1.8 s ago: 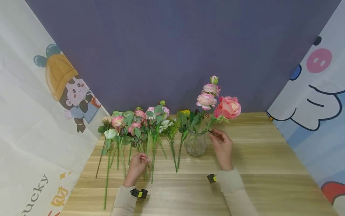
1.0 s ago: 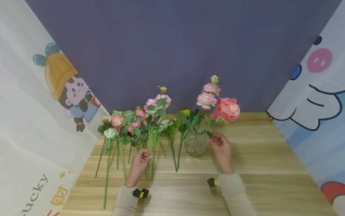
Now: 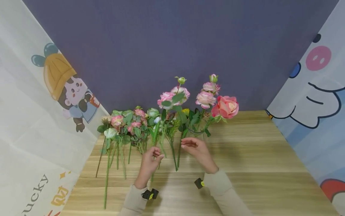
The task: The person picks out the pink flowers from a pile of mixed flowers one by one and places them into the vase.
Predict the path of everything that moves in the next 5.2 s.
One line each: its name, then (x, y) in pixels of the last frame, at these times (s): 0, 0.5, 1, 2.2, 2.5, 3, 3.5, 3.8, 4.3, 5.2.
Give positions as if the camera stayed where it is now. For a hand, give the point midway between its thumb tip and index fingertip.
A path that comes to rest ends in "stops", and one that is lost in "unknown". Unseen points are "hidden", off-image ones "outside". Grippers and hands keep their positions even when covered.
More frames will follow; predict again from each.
light pink peony stem: (171, 108) (180, 107) (184, 106) (187, 106) (191, 104) (202, 99) (220, 92) (229, 90) (240, 85) (247, 82)
left hand: (163, 155) (171, 156) (176, 156) (179, 156) (177, 156) (165, 154) (158, 153) stops
right hand: (183, 145) (178, 137) (179, 135) (182, 133) (185, 131) (194, 126) (209, 118) (214, 114) (223, 107) (231, 100)

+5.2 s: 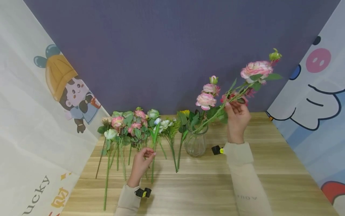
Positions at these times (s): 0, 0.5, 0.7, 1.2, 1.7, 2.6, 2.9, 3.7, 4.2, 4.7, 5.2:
light pink peony stem: (247, 84) (246, 83) (244, 85) (235, 91) (228, 96) (216, 99) (213, 101) (212, 104) (213, 106) (213, 107) (214, 109)
left hand: (156, 154) (156, 154) (156, 154) (156, 154) (156, 155) (157, 156) (156, 156) (147, 155) (143, 156) (134, 156) (123, 157)
right hand: (231, 102) (229, 102) (227, 104) (221, 113) (217, 117) (210, 120) (207, 123) (205, 126) stops

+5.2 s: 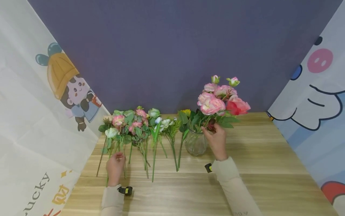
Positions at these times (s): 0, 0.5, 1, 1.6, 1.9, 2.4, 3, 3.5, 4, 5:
coral pink peony stem with green bud: (120, 130) (120, 130) (120, 130) (123, 129) (125, 127) (130, 121) (134, 113) (147, 106) (164, 101) (182, 102)
left hand: (123, 156) (122, 157) (123, 160) (128, 159) (132, 157) (138, 154) (143, 151) (151, 149) (164, 150) (177, 150)
right hand: (206, 127) (208, 130) (212, 131) (215, 139) (213, 143) (211, 146) (211, 147) (204, 146) (189, 144) (178, 137)

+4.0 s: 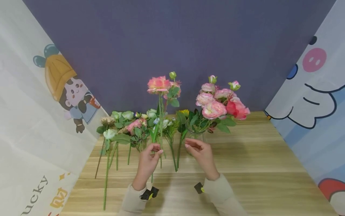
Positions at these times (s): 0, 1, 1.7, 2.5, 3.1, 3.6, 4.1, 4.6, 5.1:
coral pink peony stem with green bud: (162, 102) (180, 102) (182, 102) (191, 92) (200, 80) (207, 72) (211, 70) (214, 67) (202, 72)
left hand: (163, 150) (176, 151) (178, 151) (165, 151) (144, 152) (143, 153) (143, 156) stops
right hand: (187, 144) (177, 138) (177, 139) (186, 130) (197, 117) (201, 109) (204, 106) (205, 104) (201, 107)

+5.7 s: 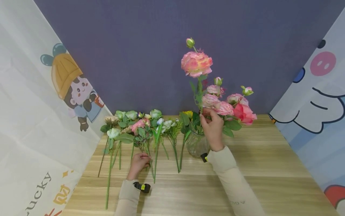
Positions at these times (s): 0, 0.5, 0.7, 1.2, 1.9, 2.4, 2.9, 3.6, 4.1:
coral pink peony stem with green bud: (198, 81) (192, 86) (188, 88) (178, 97) (177, 102) (172, 106) (171, 109) stops
coral pink peony stem with pink bud: (141, 131) (141, 131) (141, 131) (141, 131) (141, 131) (141, 131) (141, 131) (139, 128) (137, 125)
right hand: (203, 113) (202, 116) (200, 117) (198, 120) (198, 123) (196, 127) stops

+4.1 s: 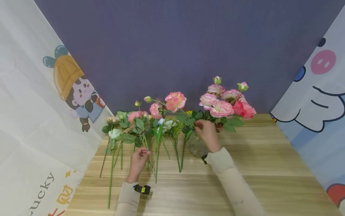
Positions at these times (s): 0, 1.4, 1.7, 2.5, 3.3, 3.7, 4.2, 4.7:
coral pink peony stem with pink bud: (138, 125) (134, 116) (131, 115) (134, 111) (161, 113) (179, 116) (189, 117) (194, 115)
left hand: (149, 152) (148, 148) (147, 147) (151, 145) (168, 150) (178, 155) (184, 158) (186, 157)
right hand: (197, 125) (205, 139) (205, 142) (202, 145) (187, 148) (183, 148) (187, 148) (190, 145)

